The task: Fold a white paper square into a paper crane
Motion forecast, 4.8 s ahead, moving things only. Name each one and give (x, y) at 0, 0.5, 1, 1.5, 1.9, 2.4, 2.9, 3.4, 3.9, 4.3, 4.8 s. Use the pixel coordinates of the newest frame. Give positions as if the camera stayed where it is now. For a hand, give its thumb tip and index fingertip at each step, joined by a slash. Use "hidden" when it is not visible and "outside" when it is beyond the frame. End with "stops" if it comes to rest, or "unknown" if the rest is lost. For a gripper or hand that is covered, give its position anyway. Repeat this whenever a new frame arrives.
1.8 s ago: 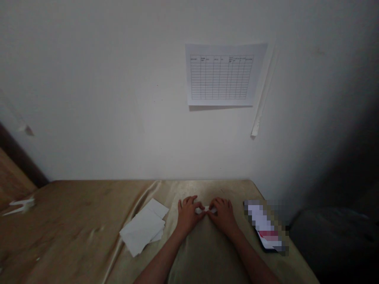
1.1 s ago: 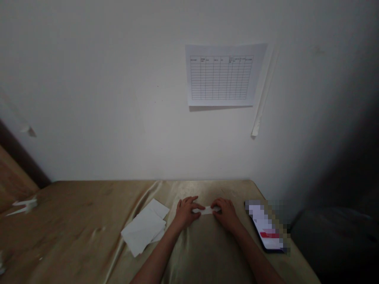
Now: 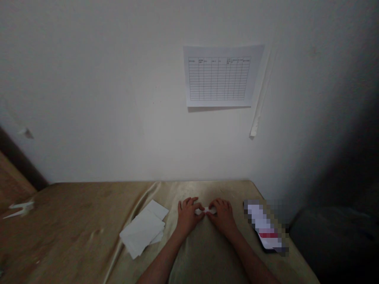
folded white origami paper: (206, 211) (206, 211) (206, 211) (206, 211) (206, 209) (208, 200) (208, 202) stops
left hand: (203, 215)/(203, 210) (199, 216)/(203, 210) (197, 216)/(203, 209) (199, 216)/(204, 209) (200, 211)/(204, 208) (200, 208)/(202, 204) (204, 210)/(207, 205) (206, 209)/(206, 205) stops
right hand: (209, 212)/(210, 209) (213, 213)/(209, 208) (218, 213)/(209, 207) (214, 214)/(208, 208) (211, 212)/(208, 209) (214, 206)/(212, 207) (210, 209)/(210, 206) (210, 207)/(209, 205) (209, 207)/(209, 206) (212, 207)/(210, 206) (212, 209)/(210, 208)

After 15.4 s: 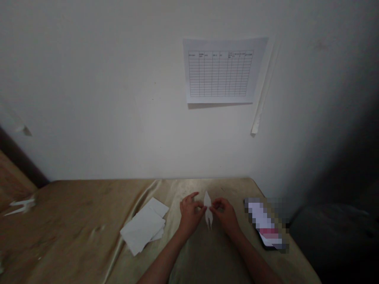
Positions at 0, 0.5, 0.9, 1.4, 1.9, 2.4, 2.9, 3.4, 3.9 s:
folded white origami paper: (208, 208) (207, 215) (207, 215) (207, 217) (208, 216) stops
left hand: (203, 208)/(204, 209) (203, 214)/(203, 207) (204, 215)/(206, 213) (203, 212)/(207, 204) (203, 211)/(204, 203) (199, 214)/(199, 212) (205, 220)/(206, 213) (206, 228)/(209, 218) (207, 229)/(209, 214)
right hand: (211, 208)/(213, 205) (209, 213)/(209, 211) (209, 213)/(209, 212) (210, 213)/(209, 211) (210, 215)/(210, 208) (211, 213)/(211, 209) (215, 208)/(218, 208) (214, 209)/(212, 208) (213, 209)/(213, 208)

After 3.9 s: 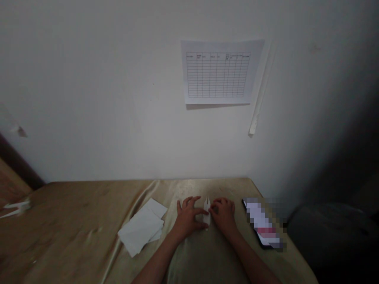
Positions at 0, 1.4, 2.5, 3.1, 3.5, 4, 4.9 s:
left hand: (205, 230)/(208, 215) (205, 212)/(206, 209) (207, 224)/(204, 209) (202, 214)/(201, 215) (197, 210)/(198, 208) (196, 210)/(196, 209) (192, 209)/(194, 205)
right hand: (211, 209)/(211, 209) (209, 214)/(209, 208) (211, 211)/(212, 210) (212, 212)/(210, 211) (213, 210)/(210, 211) (208, 212)/(203, 212) (206, 215)/(204, 213)

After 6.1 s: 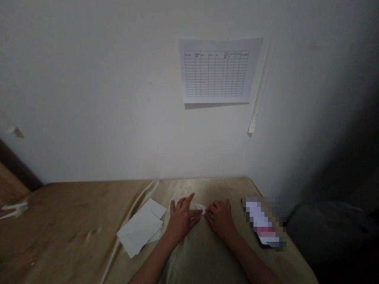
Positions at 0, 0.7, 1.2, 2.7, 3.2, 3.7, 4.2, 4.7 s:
left hand: (197, 218)/(202, 211) (198, 214)/(200, 207) (199, 216)/(202, 208) (196, 212)/(197, 203) (200, 218)/(204, 207) (202, 215)/(202, 203) (200, 209)/(199, 199) (202, 217)/(205, 206)

